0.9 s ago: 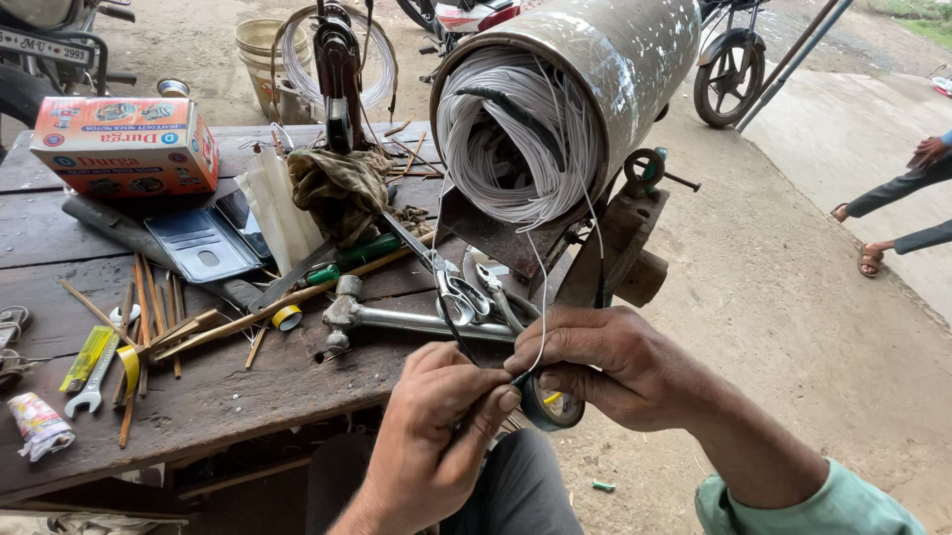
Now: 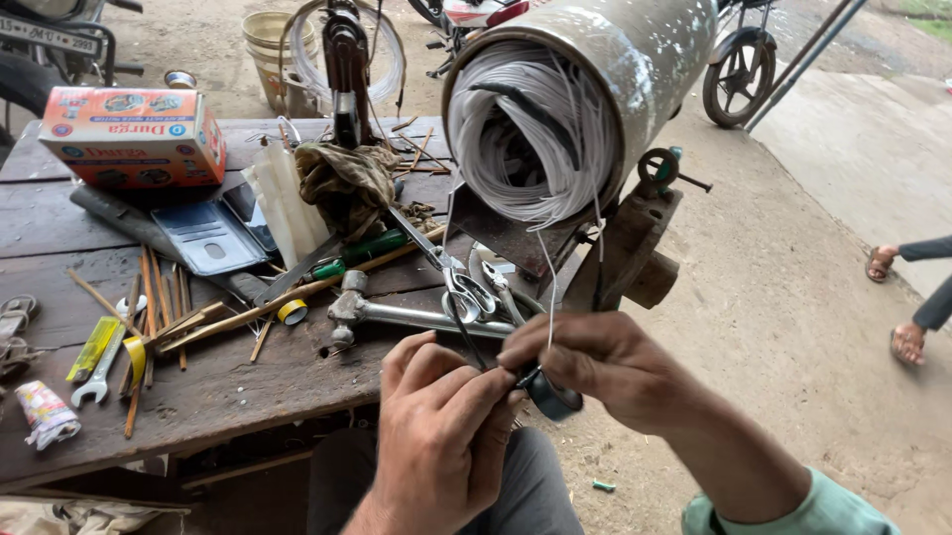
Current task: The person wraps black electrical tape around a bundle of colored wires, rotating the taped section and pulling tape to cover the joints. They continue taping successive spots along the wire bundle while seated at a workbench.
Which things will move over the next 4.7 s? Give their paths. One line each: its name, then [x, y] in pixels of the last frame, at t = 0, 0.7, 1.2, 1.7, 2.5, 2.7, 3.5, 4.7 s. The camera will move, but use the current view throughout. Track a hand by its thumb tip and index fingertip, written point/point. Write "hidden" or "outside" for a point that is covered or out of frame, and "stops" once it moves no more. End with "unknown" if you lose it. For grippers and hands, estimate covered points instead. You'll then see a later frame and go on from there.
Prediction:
black electrical tape roll: [553, 394] [499, 355] [530, 399] [555, 324] [587, 415] [550, 427] [567, 377] [529, 331]
bundle of colored wires: [513, 379] [493, 383] [486, 369] [530, 385] [525, 378] [517, 380] [520, 378] [512, 377]
left hand: [518, 393]/[513, 379] [522, 402]/[518, 380] [509, 389]/[506, 356] [575, 435]/[526, 325] [577, 402]/[572, 370] [547, 408]/[558, 404] [548, 403]/[536, 333] [559, 441]/[486, 312]
right hand: [556, 362]/[519, 365] [538, 376]/[519, 353] [554, 438]/[513, 390] [584, 357]/[577, 303] [586, 375]/[577, 363] [569, 383]/[553, 366] [556, 360]/[570, 352] [545, 361]/[575, 359]

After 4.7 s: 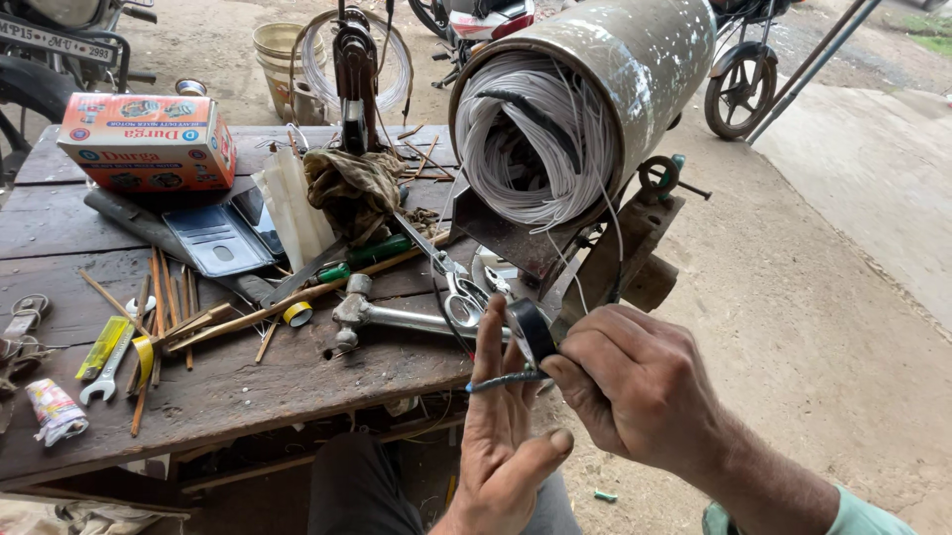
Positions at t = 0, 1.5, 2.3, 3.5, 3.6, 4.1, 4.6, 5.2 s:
black electrical tape roll: [531, 333] [549, 352] [533, 442] [556, 454] [538, 456] [542, 364] [557, 448] [555, 364]
bundle of colored wires: [513, 377] [527, 389] [527, 394] stops
left hand: [560, 443]/[488, 314] [573, 450]/[524, 326] [521, 420]/[541, 427] [555, 434]/[558, 401] [532, 439]/[558, 421] [540, 455]/[516, 318] [546, 428]/[547, 399] [531, 438]/[527, 330]
right hand: [546, 363]/[576, 361] [551, 369]/[571, 369] [576, 403]/[558, 377] [579, 414]/[565, 386] [581, 419]/[566, 389] [553, 393]/[585, 395] [575, 420]/[557, 397] [557, 397]/[589, 396]

